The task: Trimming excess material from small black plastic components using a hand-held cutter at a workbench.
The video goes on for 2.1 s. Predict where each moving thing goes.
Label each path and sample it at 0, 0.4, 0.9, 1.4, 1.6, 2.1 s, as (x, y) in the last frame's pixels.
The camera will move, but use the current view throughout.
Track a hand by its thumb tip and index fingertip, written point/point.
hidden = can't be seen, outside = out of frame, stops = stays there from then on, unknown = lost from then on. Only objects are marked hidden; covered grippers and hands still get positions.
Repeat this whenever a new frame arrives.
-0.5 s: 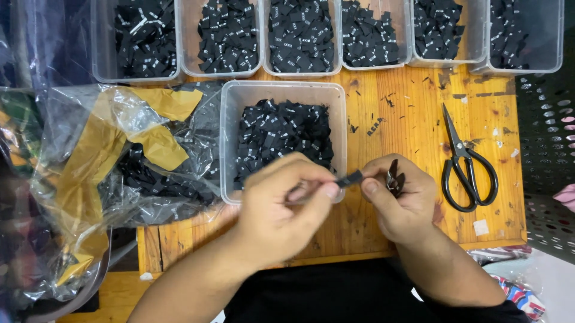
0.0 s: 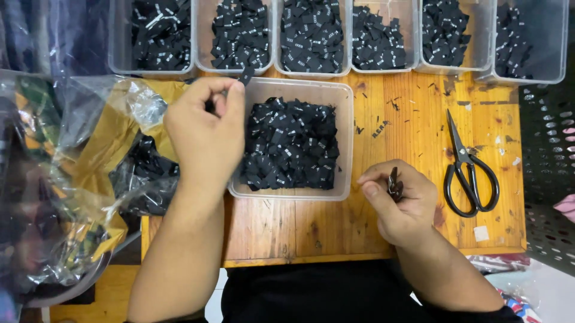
small metal thread snips: (394, 185) (398, 186) (400, 184) (388, 188) (374, 197) (356, 204)
small black label: (245, 76) (200, 54) hidden hidden hidden hidden
bunch of black labels: (211, 105) (165, 91) (236, 133) (311, 176) (313, 176) (317, 173)
left hand: (235, 85)/(241, 89) (191, 68)/(192, 64) (162, 64)/(161, 58) (310, 180)/(346, 144) (308, 174)/(340, 141) (309, 169)/(338, 150)
right hand: (367, 183)/(363, 179) (370, 185)/(365, 180) (372, 182)/(367, 180) (357, 186)/(359, 179) (331, 203)/(339, 185) (322, 199)/(333, 184)

